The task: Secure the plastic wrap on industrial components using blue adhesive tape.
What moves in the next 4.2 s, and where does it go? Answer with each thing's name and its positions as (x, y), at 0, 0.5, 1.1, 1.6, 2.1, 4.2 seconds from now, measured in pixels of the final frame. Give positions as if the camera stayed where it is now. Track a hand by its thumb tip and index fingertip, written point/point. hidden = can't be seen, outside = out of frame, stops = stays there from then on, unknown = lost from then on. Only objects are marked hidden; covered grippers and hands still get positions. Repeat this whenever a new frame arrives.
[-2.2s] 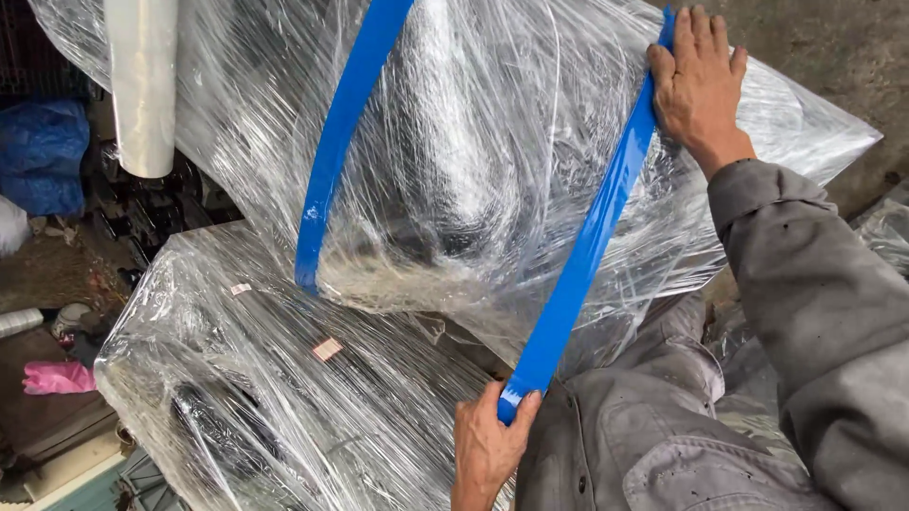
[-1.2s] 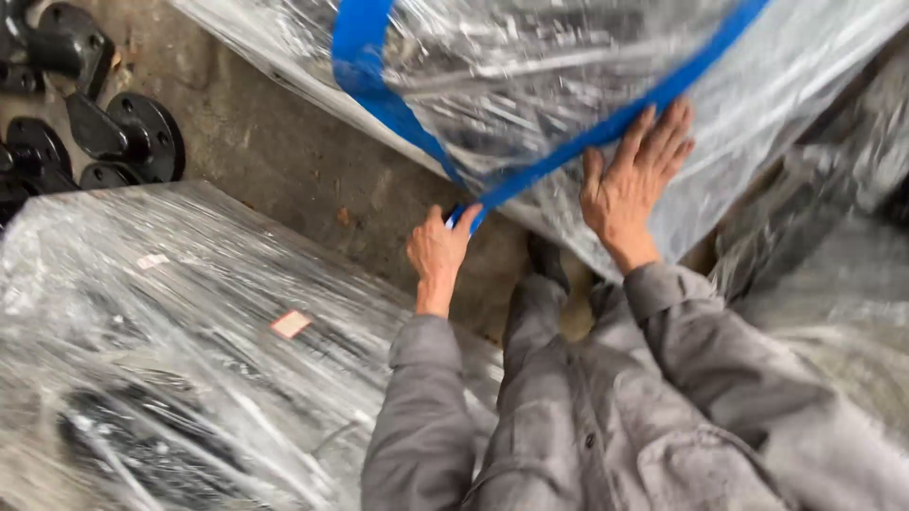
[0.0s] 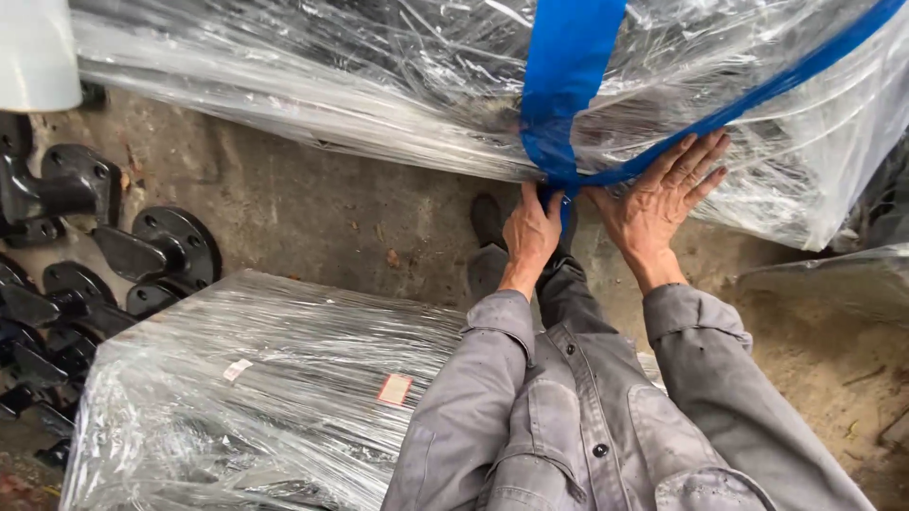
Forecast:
roll of blue adhesive tape: (557, 213) (526, 221) (522, 222) (511, 221) (529, 215) hidden
left hand: (562, 196)/(535, 181) (542, 214)/(530, 201) (534, 214)/(532, 205) (535, 209)/(530, 200) (534, 206)/(530, 201) (316, 98)/(339, 58)
right hand: (582, 195)/(698, 142) (555, 218)/(546, 201) (552, 204)/(562, 206) (549, 197)/(562, 195) (546, 199)/(558, 200) (500, 176)/(508, 171)

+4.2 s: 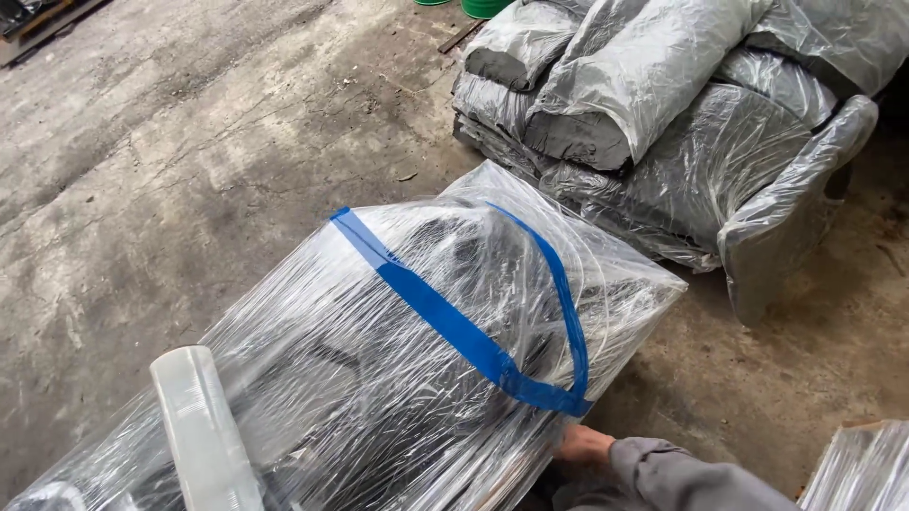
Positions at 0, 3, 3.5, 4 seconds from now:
roll of clear stretch film: (206, 433) hidden outside hidden

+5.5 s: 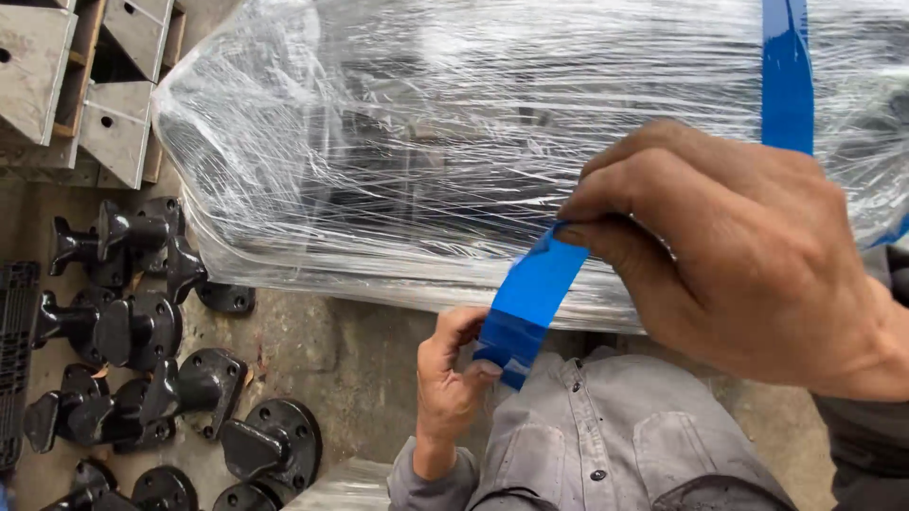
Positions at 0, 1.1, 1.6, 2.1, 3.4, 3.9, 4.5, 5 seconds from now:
roll of blue adhesive tape: (504, 348) (572, 443) (406, 425) (295, 169) hidden (514, 8) (540, 57) (548, 49)
left hand: (503, 364)/(490, 300) (574, 501)/(558, 450) (408, 471)/(421, 415) (300, 210)/(294, 163) unknown
right hand: (567, 236)/(594, 209) (789, 325)/(794, 317) unknown

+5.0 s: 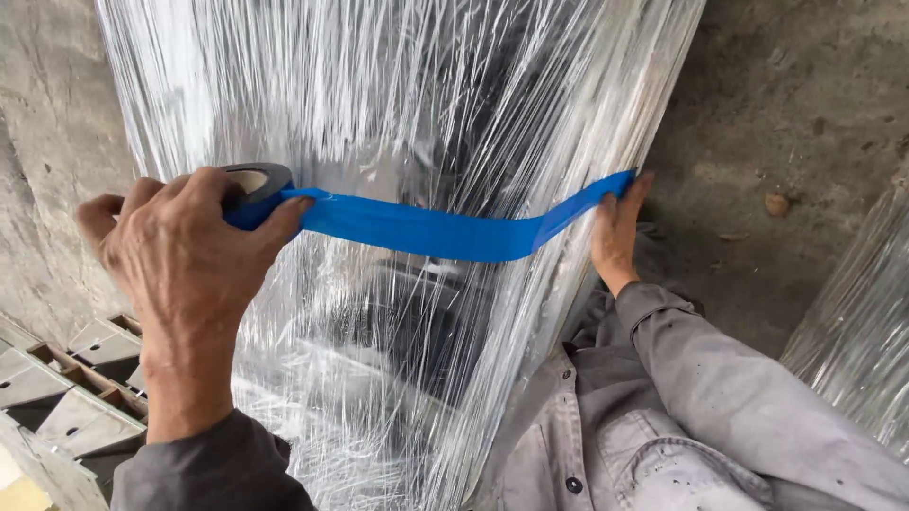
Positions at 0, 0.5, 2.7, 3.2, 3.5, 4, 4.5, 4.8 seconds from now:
roll of blue adhesive tape: (244, 194) (245, 198) hidden hidden hidden hidden (255, 139) (255, 139)
left hand: (306, 211)/(246, 206) (303, 213)/(231, 196) outside outside/(314, 508) (271, 450)/(281, 443) (86, 335)/(94, 315) (25, 273)/(56, 222) (1, 228)/outside
right hand: (608, 195)/(641, 169) (543, 219)/(566, 171) outside/(301, 502) (313, 401)/(314, 389) (267, 401)/(272, 384) (238, 373)/(253, 362) (69, 305)/(61, 302) (144, 178)/(154, 184)

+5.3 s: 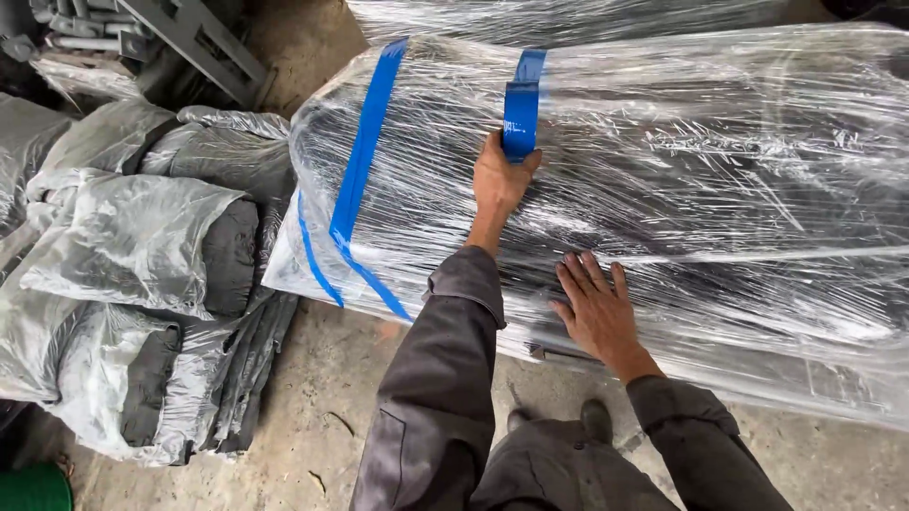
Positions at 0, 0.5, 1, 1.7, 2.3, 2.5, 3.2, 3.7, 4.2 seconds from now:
roll of blue adhesive tape: (520, 121) (489, 254) (507, 366) (500, 348) (502, 370) (506, 375) (495, 375) (508, 361) (507, 364)
left hand: (540, 152)/(501, 133) (507, 227)/(486, 244) (496, 335)/(489, 335) (504, 339)/(481, 335) (499, 361)/(486, 345) (501, 364)/(489, 352) (493, 363)/(492, 371) (499, 352)/(495, 358) (495, 361)/(494, 356)
right hand: (552, 305)/(559, 268) (557, 305)/(563, 268) (566, 294)/(566, 262) (576, 307)/(578, 276) (505, 339)/(509, 340) (504, 334)/(509, 336) (494, 362)/(494, 349) (499, 358)/(494, 355) (492, 358)/(486, 353)

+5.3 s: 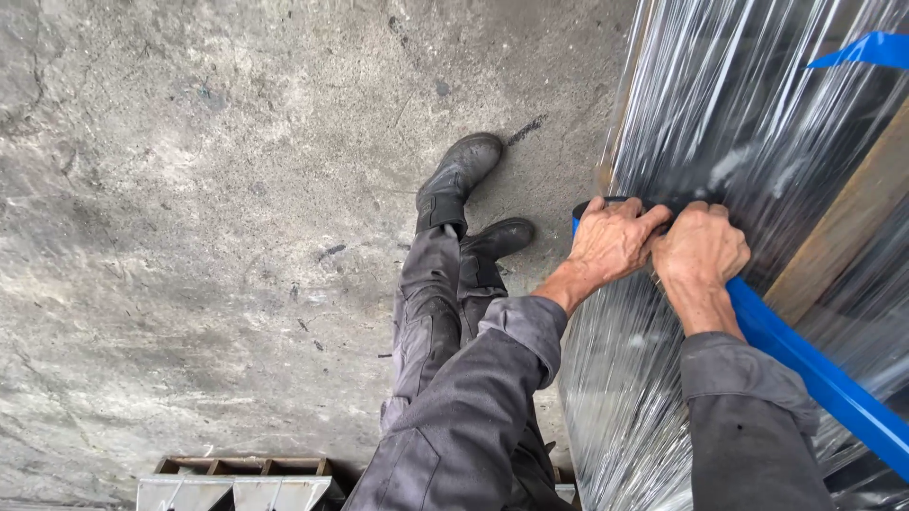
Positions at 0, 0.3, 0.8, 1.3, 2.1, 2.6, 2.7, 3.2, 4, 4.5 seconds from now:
roll of blue adhesive tape: (604, 223) (491, 215) (342, 295) (417, 322) outside outside outside outside outside outside
left hand: (664, 234)/(663, 218) (492, 204)/(486, 195) (340, 284)/(323, 262) (416, 321)/(403, 281) outside outside outside outside outside outside
right hand: (668, 237)/(694, 222) (665, 235)/(672, 210) (651, 242)/(663, 232) (863, 430)/(884, 371) outside outside outside outside outside outside

